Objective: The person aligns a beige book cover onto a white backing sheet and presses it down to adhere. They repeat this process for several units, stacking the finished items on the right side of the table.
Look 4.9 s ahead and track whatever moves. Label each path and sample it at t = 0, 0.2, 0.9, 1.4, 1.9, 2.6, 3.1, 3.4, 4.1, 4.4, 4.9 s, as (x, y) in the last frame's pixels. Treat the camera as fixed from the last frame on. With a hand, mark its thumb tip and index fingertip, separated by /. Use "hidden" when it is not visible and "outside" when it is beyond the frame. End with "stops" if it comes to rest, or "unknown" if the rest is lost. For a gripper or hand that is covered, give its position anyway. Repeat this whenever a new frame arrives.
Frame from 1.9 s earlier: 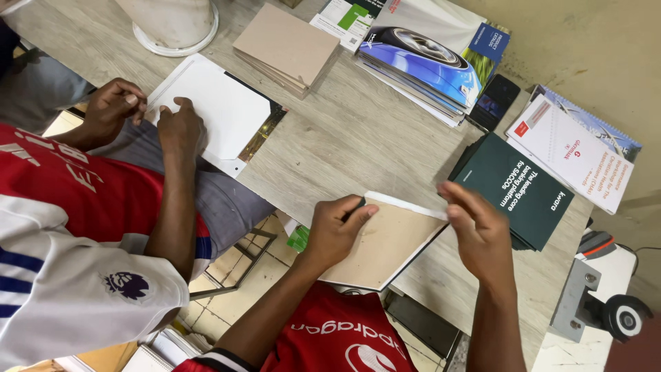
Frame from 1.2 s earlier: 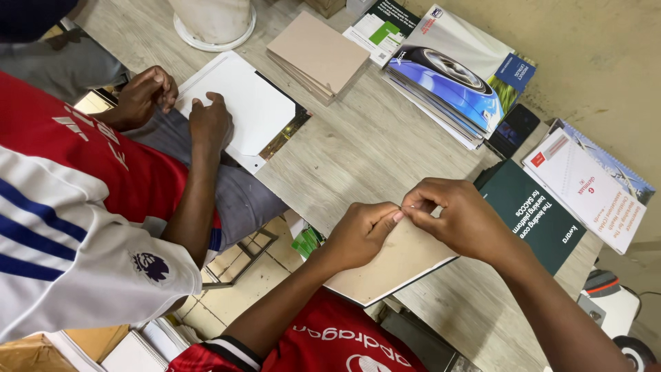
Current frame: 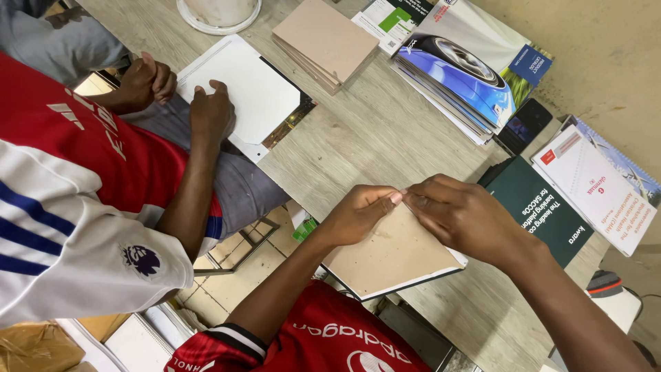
beige book cover board with dark green edges: (393, 248) (394, 236) (398, 234) (403, 236) (403, 244) (390, 239) (383, 241) (381, 242) (388, 250) stops
left hand: (398, 194)/(393, 218) (388, 189)/(381, 212) (399, 187)/(396, 213) (398, 192)/(399, 214) (410, 203)/(396, 227) (369, 197)/(362, 210) (359, 196)/(367, 197) (366, 195)/(377, 193) (381, 194)/(385, 196) (386, 199)/(389, 193) (384, 213)/(393, 194)
right hand: (411, 211)/(403, 202) (411, 220)/(409, 183) (423, 215)/(414, 186) (427, 214)/(417, 188) (426, 222)/(414, 196) (465, 225)/(457, 206) (453, 220)/(438, 218) (437, 230)/(433, 225) (438, 230)/(437, 225) (442, 226)/(440, 222) (429, 237)/(432, 225)

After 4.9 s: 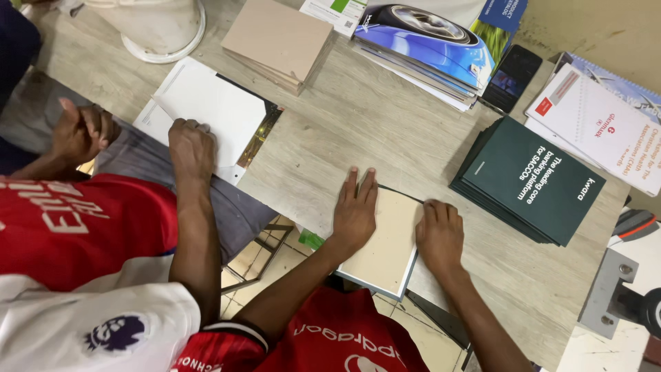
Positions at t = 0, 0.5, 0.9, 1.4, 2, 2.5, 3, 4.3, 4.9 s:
beige book cover board with dark green edges: (385, 240) (382, 244) (387, 244) (386, 246) (388, 246) (384, 243) (384, 244) (409, 246) (450, 281)
left hand: (370, 206)/(376, 185) (387, 206)/(396, 196) (398, 215)/(405, 200) (398, 219)/(403, 206) (393, 216)/(402, 197) (392, 222)/(383, 192) (392, 219)/(385, 191) (402, 221)/(405, 186) (423, 248)/(386, 242)
right hand: (424, 219)/(424, 207) (397, 210)/(413, 201) (403, 212)/(414, 205) (401, 219)/(412, 208) (410, 220)/(423, 205) (393, 213)/(393, 191) (395, 213)/(388, 190) (438, 219)/(422, 212) (461, 241)/(471, 264)

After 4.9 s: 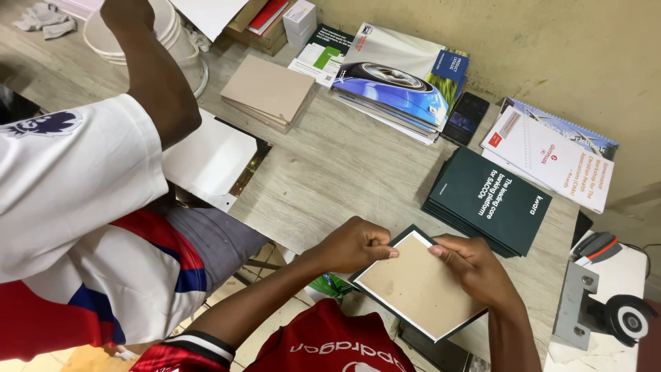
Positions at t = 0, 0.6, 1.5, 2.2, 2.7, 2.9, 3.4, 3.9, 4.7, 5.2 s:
beige book cover board with dark green edges: (423, 283) (420, 296) (429, 289) (387, 279) (378, 275) (386, 281) (385, 289) (393, 287) (417, 245) (495, 197)
left hand: (398, 254)/(365, 249) (410, 247)/(382, 264) (376, 257)/(369, 288) (337, 245)/(331, 266) (322, 244)/(320, 264) (333, 266)/(327, 278) (352, 225)/(368, 232) (358, 229)/(361, 242) (368, 225)/(376, 215) (458, 164)/(455, 151)
right hand: (431, 247)/(442, 269) (430, 258)/(417, 262) (451, 246)/(439, 249) (458, 264)/(439, 290) (435, 282)/(439, 308) (444, 283)/(447, 304) (450, 270)/(462, 299) (459, 254)/(465, 286) (443, 263)/(447, 249) (530, 218)/(543, 222)

